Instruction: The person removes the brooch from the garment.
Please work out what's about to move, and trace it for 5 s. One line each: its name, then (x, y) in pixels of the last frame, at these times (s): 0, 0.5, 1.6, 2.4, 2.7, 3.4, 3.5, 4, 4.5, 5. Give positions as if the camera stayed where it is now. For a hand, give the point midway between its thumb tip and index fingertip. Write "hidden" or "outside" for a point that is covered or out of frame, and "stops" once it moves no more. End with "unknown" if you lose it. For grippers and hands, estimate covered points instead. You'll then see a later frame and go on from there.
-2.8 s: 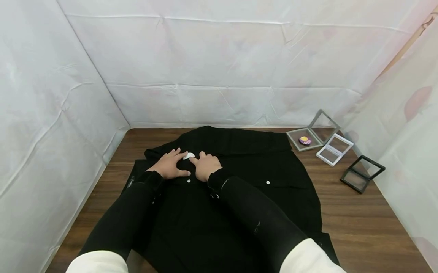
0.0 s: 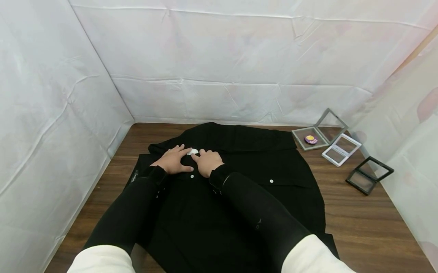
round orange brooch with white back: (193, 152) (192, 151) (194, 151) (194, 151) (194, 151) (186, 152) (184, 152) (184, 145) (203, 142) (216, 152)
left hand: (190, 159) (190, 158) (188, 147) (188, 150) (188, 150) (180, 150) (178, 150) (177, 143) (195, 142) (209, 153)
right hand: (192, 160) (192, 160) (193, 160) (194, 161) (194, 161) (194, 161) (194, 161) (196, 160) (204, 157) (216, 163)

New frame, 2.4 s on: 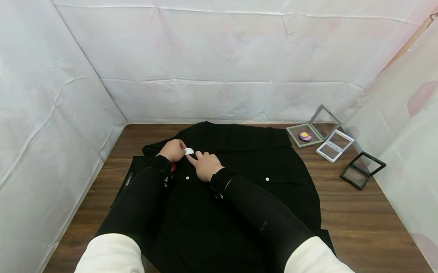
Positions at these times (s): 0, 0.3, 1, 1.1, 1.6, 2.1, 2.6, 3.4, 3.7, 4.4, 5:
round orange brooch with white back: (189, 152) (188, 152) (180, 153) (179, 153) (178, 146) (197, 142) (210, 152) (223, 165) stops
left hand: (183, 151) (182, 151) (174, 151) (173, 151) (171, 144) (189, 143) (203, 154) (215, 169) stops
right hand: (189, 162) (189, 161) (189, 161) (189, 162) (191, 161) (199, 158) (211, 163) (221, 169) stops

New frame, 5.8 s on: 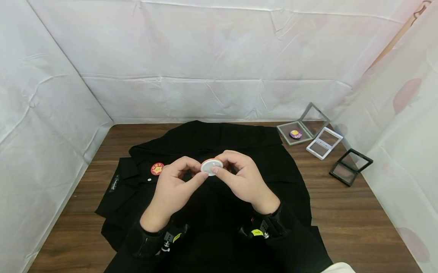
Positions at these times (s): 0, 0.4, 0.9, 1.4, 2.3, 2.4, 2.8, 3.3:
round orange brooch with white back: (211, 167) (210, 167) (210, 167) (209, 168) (213, 174) stops
right hand: (210, 170) (209, 170) (209, 170) (207, 172) (214, 170) (215, 172) (211, 179) (209, 180)

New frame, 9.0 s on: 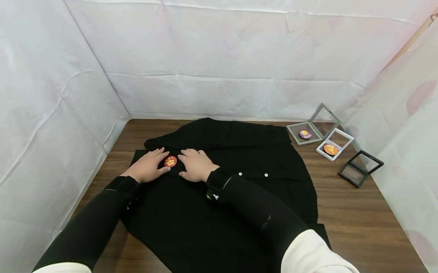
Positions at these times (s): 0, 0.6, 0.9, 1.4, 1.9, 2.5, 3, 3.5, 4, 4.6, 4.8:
right hand: (176, 165) (169, 177) (169, 179) (166, 174) (165, 170) (167, 170) (169, 171) unknown

